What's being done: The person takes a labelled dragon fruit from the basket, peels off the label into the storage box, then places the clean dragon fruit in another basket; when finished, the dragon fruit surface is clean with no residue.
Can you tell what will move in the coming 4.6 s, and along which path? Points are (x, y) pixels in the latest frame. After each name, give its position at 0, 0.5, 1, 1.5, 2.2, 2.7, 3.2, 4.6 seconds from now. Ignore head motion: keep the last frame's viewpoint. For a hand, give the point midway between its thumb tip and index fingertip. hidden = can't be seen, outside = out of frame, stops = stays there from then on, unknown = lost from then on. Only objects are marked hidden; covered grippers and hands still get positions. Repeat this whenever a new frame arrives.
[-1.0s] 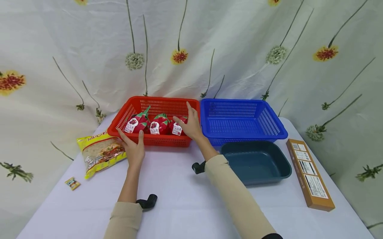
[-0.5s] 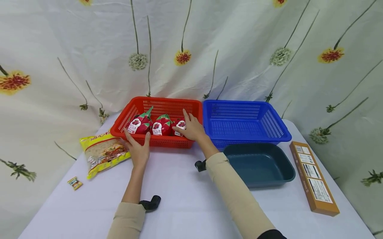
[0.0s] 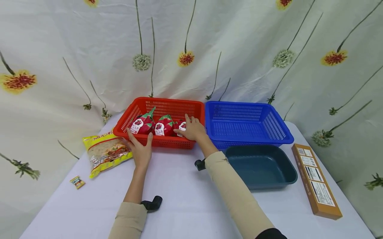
red dragon fruit with green scales: (183, 127) (182, 127) (182, 127) (181, 127) (188, 119) (189, 144) (197, 183) (191, 176)
white fruit label sticker: (182, 128) (182, 127) (182, 127) (182, 127) (189, 119) (196, 146) (204, 184) (201, 172)

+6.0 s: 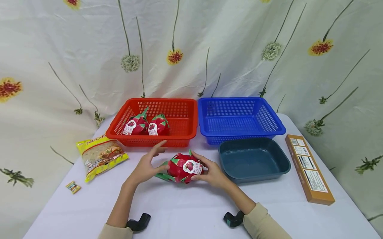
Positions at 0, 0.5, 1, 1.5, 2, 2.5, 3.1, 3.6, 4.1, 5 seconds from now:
white fruit label sticker: (193, 167) (191, 167) (191, 168) (187, 163) (189, 165) (190, 163) (193, 165) (230, 155) (248, 160) (244, 160)
left hand: (159, 152) (175, 166) (176, 167) (172, 163) (173, 164) (175, 164) (179, 165) (176, 162) stops
right hand: (184, 165) (183, 166) (184, 166) (189, 157) (190, 158) (192, 159) (194, 165) (234, 150) (242, 152) (235, 159)

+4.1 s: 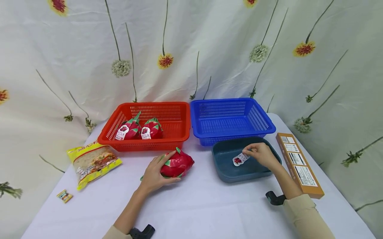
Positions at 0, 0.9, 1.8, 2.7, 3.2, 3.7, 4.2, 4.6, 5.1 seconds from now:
red dragon fruit with green scales: (177, 165) (177, 164) (177, 164) (186, 153) (210, 102) (224, 97) (223, 117) (221, 122) (222, 124)
left hand: (170, 165) (170, 165) (170, 165) (178, 153) (203, 103) (219, 98) (218, 112) (217, 116) (217, 120)
right hand: (235, 151) (229, 159) (255, 119) (260, 124) stops

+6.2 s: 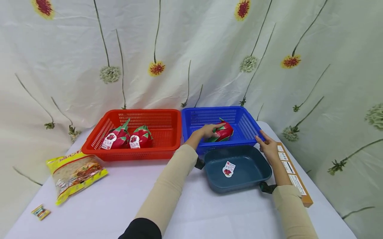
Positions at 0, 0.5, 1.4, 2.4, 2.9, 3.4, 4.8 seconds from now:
red dragon fruit with green scales: (223, 132) (234, 129) stops
white fruit label sticker: (135, 142) (135, 142) (135, 142) (135, 142) (134, 142) (135, 142) (144, 136)
left hand: (215, 130) (225, 128) (210, 116) (95, 144) (97, 146) stops
right hand: (251, 133) (250, 132) (250, 134) (148, 117) (133, 130) (130, 135) (136, 128)

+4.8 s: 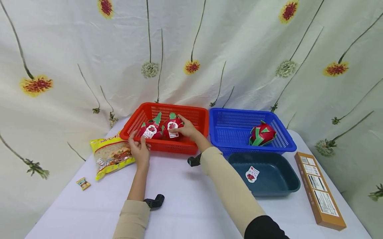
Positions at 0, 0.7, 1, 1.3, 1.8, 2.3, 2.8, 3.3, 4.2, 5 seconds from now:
red dragon fruit with green scales: (174, 127) (201, 158) (202, 191) (199, 183) (196, 170) (192, 174) stops
white fruit label sticker: (173, 129) (206, 170) (208, 199) (205, 190) (205, 173) (201, 176) (202, 172) (201, 171) stops
left hand: (133, 133) (133, 133) (132, 133) (132, 133) (132, 133) (131, 133) (159, 135) (185, 169) (185, 171) (186, 172)
right hand: (167, 121) (195, 154) (194, 184) (194, 176) (197, 166) (193, 171) (194, 170) (195, 170) (200, 167) (200, 167)

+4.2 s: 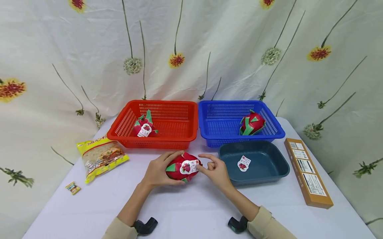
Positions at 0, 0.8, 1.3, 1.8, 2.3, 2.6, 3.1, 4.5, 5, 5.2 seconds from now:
white fruit label sticker: (189, 167) (190, 168) (189, 168) (189, 168) (191, 169) (191, 170) (237, 151) (244, 163) stops
right hand: (190, 161) (191, 162) (190, 164) (190, 167) (191, 166) (192, 168) (238, 144) (238, 161) stops

